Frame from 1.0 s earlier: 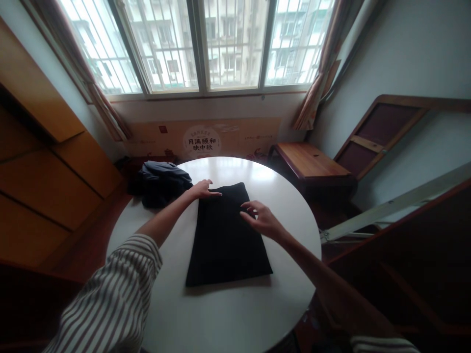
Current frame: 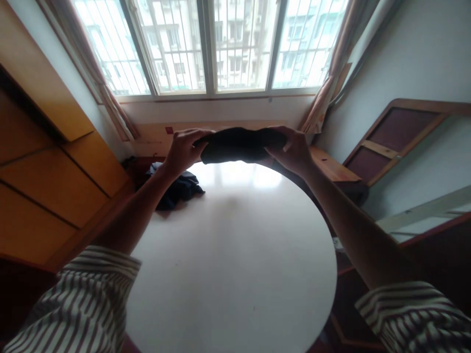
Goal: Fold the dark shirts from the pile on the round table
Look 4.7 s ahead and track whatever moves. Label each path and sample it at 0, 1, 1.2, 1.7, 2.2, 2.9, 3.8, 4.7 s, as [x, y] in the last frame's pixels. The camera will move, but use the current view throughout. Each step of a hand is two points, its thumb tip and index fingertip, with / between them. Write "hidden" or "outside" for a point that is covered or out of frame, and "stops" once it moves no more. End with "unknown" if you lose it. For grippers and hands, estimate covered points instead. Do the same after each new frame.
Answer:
black shirt: [241, 145] [240, 229] [240, 229] [239, 229] [239, 229] [238, 228] stops
left hand: [209, 144]/[214, 138] [217, 191]/[214, 195] [219, 192]/[214, 195] [221, 187]/[216, 190] [220, 188]/[216, 188] [219, 202]/[208, 208] [233, 204]/[234, 195] [230, 200]/[232, 191]
right hand: [265, 151]/[263, 135] [203, 263]/[216, 253] [209, 251]/[214, 249] [211, 249]/[212, 252] [209, 249]/[211, 254] [205, 268]/[210, 271] [195, 276]/[202, 272] [236, 252]/[228, 241]

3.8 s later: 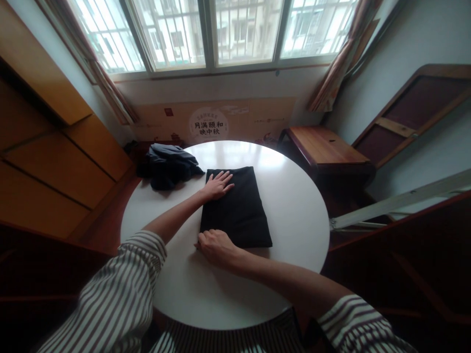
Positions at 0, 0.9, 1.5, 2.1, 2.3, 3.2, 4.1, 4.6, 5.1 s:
black shirt: [235, 207] [233, 208] [234, 207] [234, 208] [233, 209] [233, 200] [234, 204] [232, 201] [222, 196]
left hand: [232, 185]/[233, 176] [229, 181]/[231, 172] [238, 175]/[241, 170] [217, 253]/[229, 233] [200, 242]/[218, 238] [214, 180]/[212, 180] [228, 193]/[230, 185] [217, 213]/[223, 200] [219, 191]/[225, 176]
right hand: [194, 247]/[201, 245] [232, 227]/[225, 218] [200, 283]/[191, 246] [276, 247]/[257, 231] [274, 242]/[256, 233] [258, 181]/[258, 190] [235, 200]/[233, 188] [248, 217]/[243, 196] [242, 207]/[235, 191]

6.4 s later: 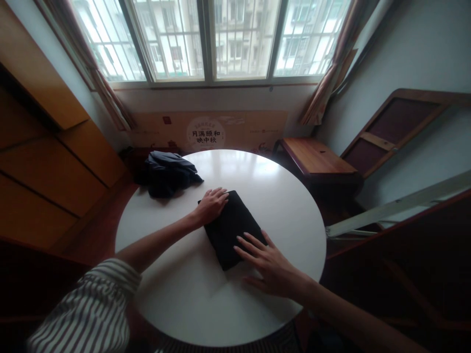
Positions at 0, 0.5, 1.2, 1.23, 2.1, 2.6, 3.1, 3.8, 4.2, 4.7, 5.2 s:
black shirt: [232, 227] [231, 229] [230, 230] [230, 229] [284, 198] [289, 194] [289, 191] [294, 194] stops
dark gray polo shirt: [171, 168] [171, 168] [171, 168] [171, 168] [171, 168] [171, 168] [171, 168] [177, 160] [217, 141] [229, 222] [222, 236]
left hand: [225, 202]/[230, 196] [203, 221]/[213, 211] [232, 273]/[232, 246] [236, 280]/[234, 250] [272, 222]/[277, 215] [282, 213]/[284, 209] [256, 210]/[255, 209] [173, 136]/[175, 137] [212, 88]/[209, 88] [233, 202]/[227, 200] [230, 208]/[236, 208]
right hand: [244, 278]/[234, 248] [231, 255]/[214, 248] [238, 198]/[240, 193] [237, 194]/[241, 188] [285, 175]/[288, 174] [271, 177]/[274, 171] [260, 190]/[263, 181] [259, 194]/[262, 183] [235, 191]/[243, 169] [232, 229]/[230, 213] [237, 220]/[235, 197]

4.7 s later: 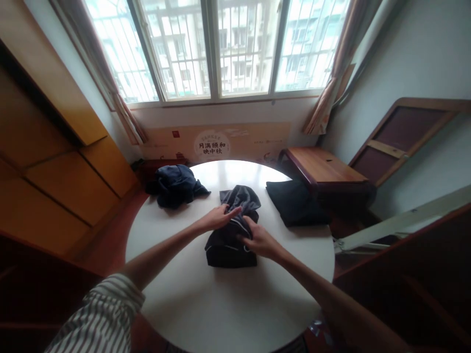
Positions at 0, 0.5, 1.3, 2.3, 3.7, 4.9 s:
dark gray polo shirt: [234, 230] [227, 243] [225, 214] [238, 238] [232, 229] [244, 202]
left hand: [237, 210]/[232, 209] [234, 216]/[240, 216] [165, 180]/[168, 176] [211, 262]/[220, 264] [204, 220]/[201, 215] [229, 253]/[231, 242]
right hand: [237, 238]/[235, 222] [241, 228]/[239, 206] [302, 182]/[296, 181] [242, 214]/[244, 214] [248, 202]/[252, 200] [282, 261]/[277, 259]

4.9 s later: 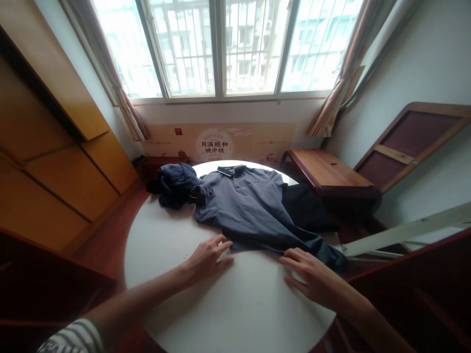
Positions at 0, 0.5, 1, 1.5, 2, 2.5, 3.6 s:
dark gray polo shirt: [249, 206] [244, 207] [236, 239] [234, 244] [234, 245] [239, 244] [238, 245]
left hand: [232, 259]/[234, 247] [215, 240]/[217, 243] [174, 272]/[175, 282] [200, 189]/[195, 188] [195, 177]/[198, 172] [240, 177]/[237, 174] [239, 184]/[236, 185]
right hand: [288, 270]/[282, 268] [307, 252]/[286, 237] [298, 298]/[290, 309] [260, 222]/[260, 221] stops

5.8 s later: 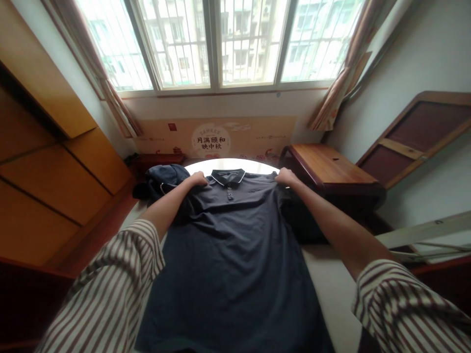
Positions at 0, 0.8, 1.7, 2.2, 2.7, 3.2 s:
dark gray polo shirt: [233, 251] [232, 247] [234, 247] [235, 249] [234, 254] [234, 261]
right hand: [271, 180]/[275, 178] [265, 179]/[265, 164] [310, 345]/[288, 315] [336, 328]/[318, 322] [352, 342]/[334, 334] outside/[318, 336]

